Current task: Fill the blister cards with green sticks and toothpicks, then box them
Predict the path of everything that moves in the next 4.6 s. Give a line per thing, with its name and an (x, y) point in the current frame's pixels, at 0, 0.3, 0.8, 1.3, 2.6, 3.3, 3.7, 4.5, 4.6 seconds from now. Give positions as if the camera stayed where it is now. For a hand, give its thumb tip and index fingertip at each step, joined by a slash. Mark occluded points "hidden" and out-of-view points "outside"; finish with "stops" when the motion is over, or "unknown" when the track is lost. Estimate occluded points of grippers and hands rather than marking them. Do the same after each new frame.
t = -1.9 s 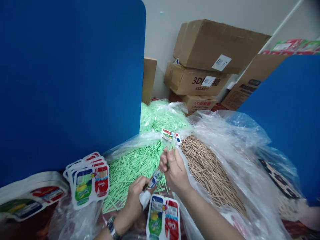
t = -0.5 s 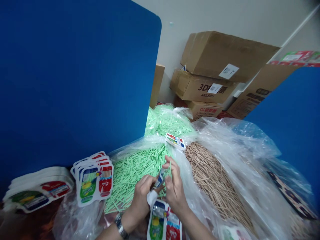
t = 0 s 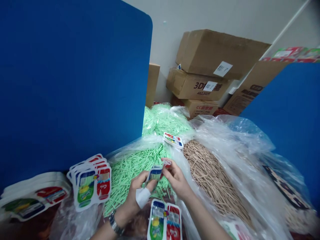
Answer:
green and red printed pouch: (155, 175) (149, 173) (146, 185) (148, 188) (144, 233) (128, 200) (124, 198) (132, 197) (133, 196)
left hand: (156, 180)/(156, 178) (152, 179)/(151, 177) (145, 188)/(144, 190) (152, 193)/(149, 195) (149, 230)/(150, 220) (128, 206)/(129, 201) (123, 204)/(125, 201) (131, 203)/(130, 206) (133, 202)/(130, 205)
right hand: (166, 166)/(165, 159) (166, 172)/(164, 168) (164, 194)/(160, 191) (174, 173)/(177, 164) (151, 212)/(142, 194) (163, 185)/(160, 185) (162, 195)/(155, 191) (144, 177)/(147, 164) (143, 178)/(147, 166)

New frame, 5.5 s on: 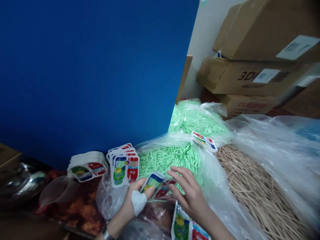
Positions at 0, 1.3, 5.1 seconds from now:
green and red printed pouch: (157, 186) (150, 169) (150, 169)
green and red printed pouch: (190, 229) (190, 221) hidden
right hand: (173, 185)/(167, 175) (201, 204)/(196, 195) (293, 198)/(275, 198)

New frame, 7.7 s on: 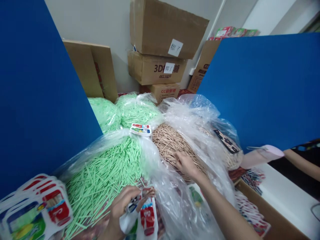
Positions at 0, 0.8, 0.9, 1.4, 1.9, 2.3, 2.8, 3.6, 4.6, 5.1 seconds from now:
green and red printed pouch: (140, 200) (140, 196) (144, 193) (137, 191) (135, 186) (130, 218) (132, 227) (130, 230) (127, 221) (116, 206)
single brown stick: hidden (172, 159) (166, 171) hidden hidden hidden hidden hidden hidden hidden
left hand: (142, 200)/(146, 194) (145, 196)/(144, 199) (148, 197)/(148, 199) (144, 195)/(144, 195) (131, 189)/(127, 193) (134, 222)/(133, 221) outside outside outside (111, 216)/(102, 230)
right hand: (178, 160)/(174, 157) (174, 157)/(180, 141) (172, 166)/(179, 147) (154, 185)/(145, 178) (154, 177)/(150, 175) (124, 224)/(138, 216) (133, 183)/(135, 180) (127, 185)/(127, 185) (120, 182)/(117, 181) (118, 149)/(120, 149)

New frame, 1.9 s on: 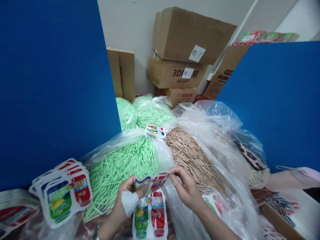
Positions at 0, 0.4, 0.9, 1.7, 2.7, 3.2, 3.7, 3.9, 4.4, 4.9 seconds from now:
green and red printed pouch: (151, 183) (142, 212) (140, 222) (136, 225) (134, 216) (123, 200) (119, 182) (119, 181) (106, 186) (114, 178)
bunch of green sticks: hidden hidden hidden hidden hidden (141, 149) (141, 149) (135, 158) hidden hidden
left hand: (148, 185)/(143, 188) (149, 217)/(147, 215) (139, 236)/(131, 239) outside (139, 236)/(132, 238) (128, 206)/(120, 217) (125, 187)/(122, 195) (126, 186)/(124, 193) (126, 185)/(125, 189) (124, 182)/(124, 177)
right hand: (171, 177)/(167, 175) (142, 215)/(153, 211) (146, 180)/(148, 178) (140, 181)/(140, 181) (134, 177)/(132, 176) (138, 146)/(138, 146) (137, 152)/(134, 151) (133, 157)/(128, 157) (126, 174)/(117, 163) (132, 168)/(133, 166)

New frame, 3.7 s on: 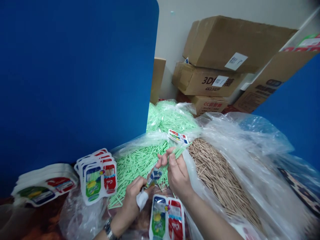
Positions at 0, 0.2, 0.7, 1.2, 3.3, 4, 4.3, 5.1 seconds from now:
green and red printed pouch: (151, 180) (153, 179) (149, 180) (152, 175) (115, 178) stops
green and red printed pouch: (167, 219) (167, 219) (167, 219) (167, 219) hidden (166, 204) (177, 198) (204, 189)
bunch of green sticks: (175, 153) (168, 160) hidden hidden hidden hidden hidden hidden
bunch of brown sticks: hidden hidden hidden hidden hidden (226, 185) (235, 182) (258, 170)
left hand: (150, 186)/(146, 192) (151, 185)/(149, 191) (152, 185)/(151, 188) (151, 181)/(149, 175) unknown
right hand: (171, 155)/(167, 154) (166, 159)/(161, 157) (157, 174)/(149, 161) (159, 170)/(159, 168) (222, 189)/(223, 189) (229, 189)/(226, 188) (234, 180)/(228, 180) (249, 170)/(240, 166)

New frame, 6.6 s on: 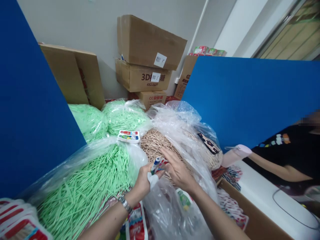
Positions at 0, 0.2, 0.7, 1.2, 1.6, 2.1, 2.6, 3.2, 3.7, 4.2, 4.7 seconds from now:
green and red printed pouch: (158, 167) (151, 170) (136, 188) (127, 195) (115, 203) (103, 237) (103, 236) (103, 226) (97, 219) (90, 203) (83, 207)
bunch of brown sticks: (163, 163) (156, 167) (142, 181) hidden hidden hidden hidden hidden hidden hidden hidden
bunch of green sticks: hidden hidden hidden hidden hidden hidden hidden (101, 172) (104, 162) (97, 171) (87, 191)
right hand: (167, 163)/(162, 150) (170, 161)/(167, 161) (169, 176)/(167, 177) (150, 169)/(154, 160) (126, 191)/(121, 185) outside/(109, 237) (100, 192)/(96, 193) (97, 167)/(96, 172) (102, 153)/(103, 157) (97, 167)/(93, 173) (91, 183)/(89, 173)

